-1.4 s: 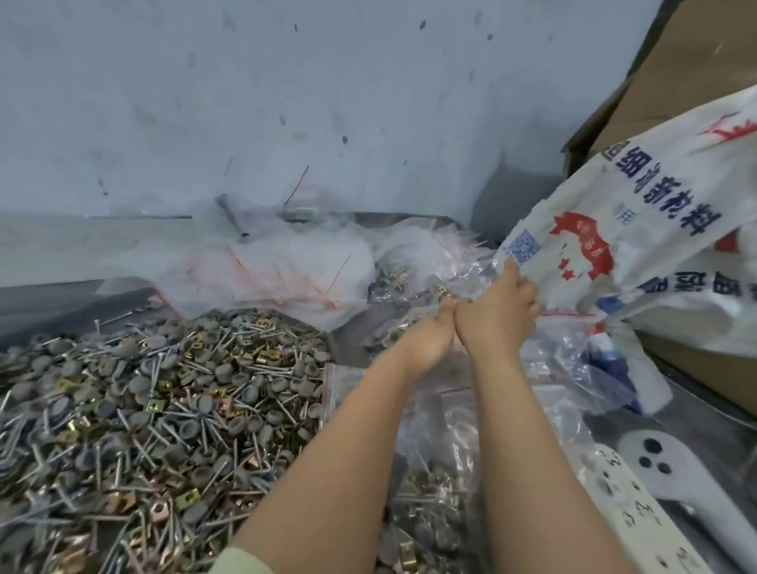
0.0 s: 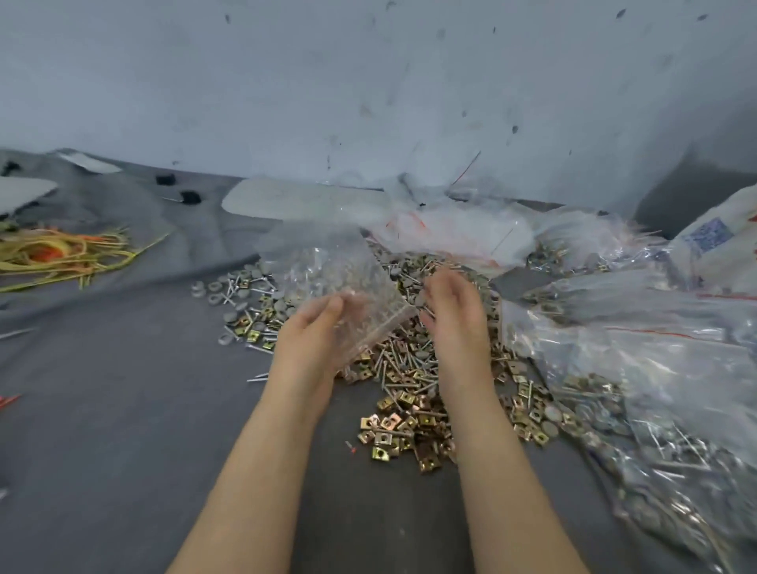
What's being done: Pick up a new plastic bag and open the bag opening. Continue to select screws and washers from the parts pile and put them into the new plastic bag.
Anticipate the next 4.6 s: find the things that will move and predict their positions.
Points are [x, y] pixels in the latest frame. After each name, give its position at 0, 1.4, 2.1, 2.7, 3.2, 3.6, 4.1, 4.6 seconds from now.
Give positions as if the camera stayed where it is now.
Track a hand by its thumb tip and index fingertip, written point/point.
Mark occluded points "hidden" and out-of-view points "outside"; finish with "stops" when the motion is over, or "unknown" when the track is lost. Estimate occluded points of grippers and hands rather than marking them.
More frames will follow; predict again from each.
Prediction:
clear zip bag with red stripe: [337, 284] [379, 328] [365, 363] [328, 390] [327, 386] [313, 390] [291, 390] [301, 388]
left hand: [345, 298]/[362, 297] [414, 342]/[410, 329] [447, 397]/[422, 270] [421, 402]/[374, 306] [426, 403]/[385, 299] [409, 402]/[379, 342] [391, 373]/[348, 317] [400, 384]/[352, 311]
right hand: [429, 267]/[429, 263] [386, 310]/[395, 332] [385, 341]/[377, 349] [367, 338]/[366, 365] [373, 332]/[356, 348] [382, 333]/[370, 345] [423, 339]/[405, 322] [421, 314]/[418, 307]

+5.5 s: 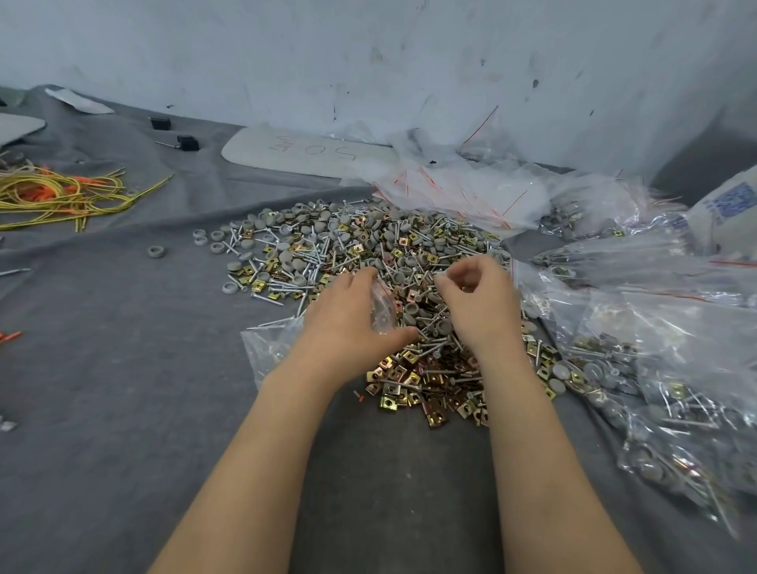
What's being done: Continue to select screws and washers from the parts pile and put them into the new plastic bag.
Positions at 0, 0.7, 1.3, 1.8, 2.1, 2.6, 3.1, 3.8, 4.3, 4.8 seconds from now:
left hand: [420, 330]/[374, 260] [421, 328]/[373, 260] [416, 318]/[368, 253] [416, 323]/[368, 255] [415, 320]/[367, 254] [407, 321]/[360, 257] [410, 317]/[362, 251] [407, 318]/[358, 254] [409, 320]/[362, 255] [402, 302]/[351, 246]
right hand: [436, 270]/[446, 270] [441, 288]/[433, 287] [418, 271]/[414, 283] [426, 280]/[431, 282] [397, 274]/[389, 279] [415, 279]/[410, 281] [430, 278]/[427, 280] [428, 297]/[424, 284] [419, 277]/[428, 278] [384, 314]/[389, 303]

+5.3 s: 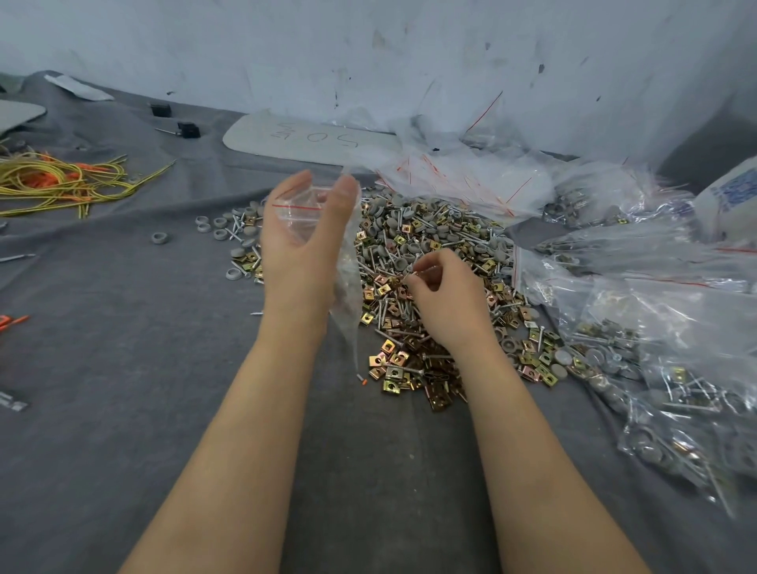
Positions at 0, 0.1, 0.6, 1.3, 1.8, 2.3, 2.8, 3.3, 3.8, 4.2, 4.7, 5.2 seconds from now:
clear zip bag with red stripe: [329, 254] [316, 241] [327, 290] [320, 292] [323, 300] [306, 326] stops
small brass clip nut: hidden hidden hidden hidden [416, 251] [413, 256] [417, 264] [429, 258] [407, 265] [407, 262] [413, 256] [420, 264]
left hand: [354, 176]/[313, 168] [356, 173]/[302, 158] [423, 271]/[375, 218] [407, 255]/[359, 215] [411, 275]/[368, 225] [414, 262]/[412, 247] [420, 268]/[425, 267] [424, 264]/[423, 265] [411, 262]/[410, 271] [407, 266]/[405, 281] [410, 258]/[407, 268] [423, 265]/[417, 264]
right hand: [407, 270]/[413, 265] [409, 266]/[413, 263] [410, 244]/[398, 242] [408, 265]/[405, 271] [420, 251]/[421, 247] [413, 254]/[421, 251] [414, 272]/[411, 266] [423, 259]/[418, 262] [407, 259]/[406, 260] [406, 253]/[408, 266] [435, 247]/[433, 250] [416, 262]/[407, 276]

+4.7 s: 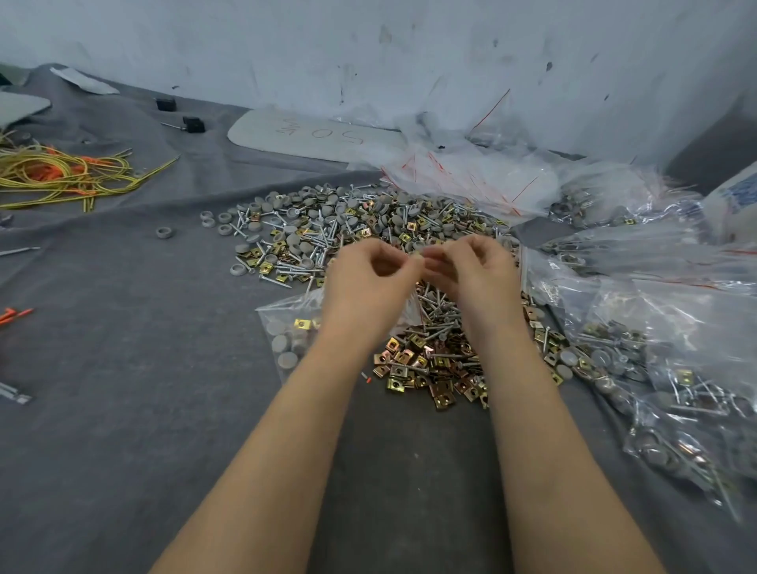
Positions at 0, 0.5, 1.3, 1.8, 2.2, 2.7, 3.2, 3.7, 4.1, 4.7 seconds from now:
clear zip bag with red stripe: [310, 324] [310, 324] [339, 305] [339, 302] [336, 302] [337, 301] [336, 299] stops
small brass clip nut: [420, 254] [427, 262] [418, 272] hidden hidden hidden hidden hidden hidden hidden
left hand: [417, 257]/[414, 266] [430, 263]/[423, 263] [432, 306]/[381, 228] [423, 297]/[369, 233] [423, 294]/[366, 232] [421, 295]/[368, 235] [417, 287]/[365, 233] [414, 283]/[364, 233] [420, 290]/[369, 236] [406, 268]/[357, 227]
right hand: [442, 246]/[439, 249] [423, 260]/[414, 275] [425, 263]/[405, 266] [438, 256]/[429, 261] [409, 292]/[429, 278] [429, 255]/[430, 241] [411, 271]/[412, 272] [400, 317]/[411, 315] [425, 256]/[423, 255] [388, 329]/[394, 319]

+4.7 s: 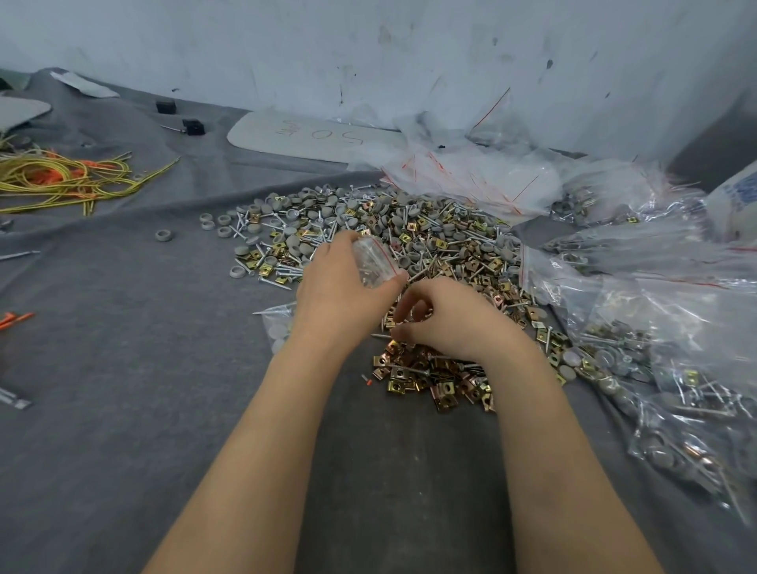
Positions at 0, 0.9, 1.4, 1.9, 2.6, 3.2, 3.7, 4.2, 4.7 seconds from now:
clear zip bag with red stripe: [334, 296] [333, 297] [333, 297] [332, 296] [335, 296] [313, 226] [361, 288] [353, 284] [360, 291]
silver screw: hidden hidden hidden hidden hidden hidden hidden [421, 329] [457, 248]
left hand: [406, 269]/[357, 228] [410, 275]/[360, 231] [408, 271]/[358, 229] [408, 272]/[357, 229] [411, 276]/[361, 227] [358, 181]/[286, 137] [429, 274]/[393, 205] [415, 260]/[369, 205] [422, 281]/[382, 220]
right hand: [388, 330]/[394, 320] [395, 346]/[396, 337] [406, 295]/[400, 287] [415, 273]/[406, 269] [426, 241]/[413, 240] [406, 295]/[412, 300] [422, 221]/[406, 232] [418, 323]/[426, 320] [465, 221]/[478, 230]

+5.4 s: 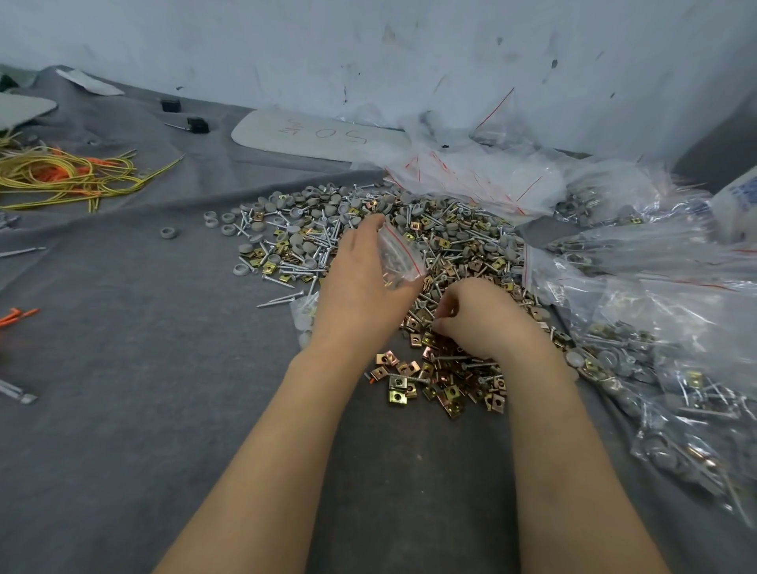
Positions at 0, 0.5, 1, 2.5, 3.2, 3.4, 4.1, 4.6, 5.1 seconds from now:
silver screw: hidden hidden hidden hidden [457, 239] [417, 245] hidden hidden hidden
left hand: [420, 269]/[383, 208] [428, 284]/[396, 213] [425, 274]/[388, 210] [442, 280]/[398, 219] [438, 280]/[393, 219] stops
right hand: [430, 320]/[434, 321] [432, 223]/[419, 247] [433, 314]/[437, 312] [438, 229]/[428, 243] [471, 231]/[473, 228] [423, 240]/[418, 238] [459, 265]/[454, 263] [463, 229]/[460, 230] [453, 248]/[453, 255]

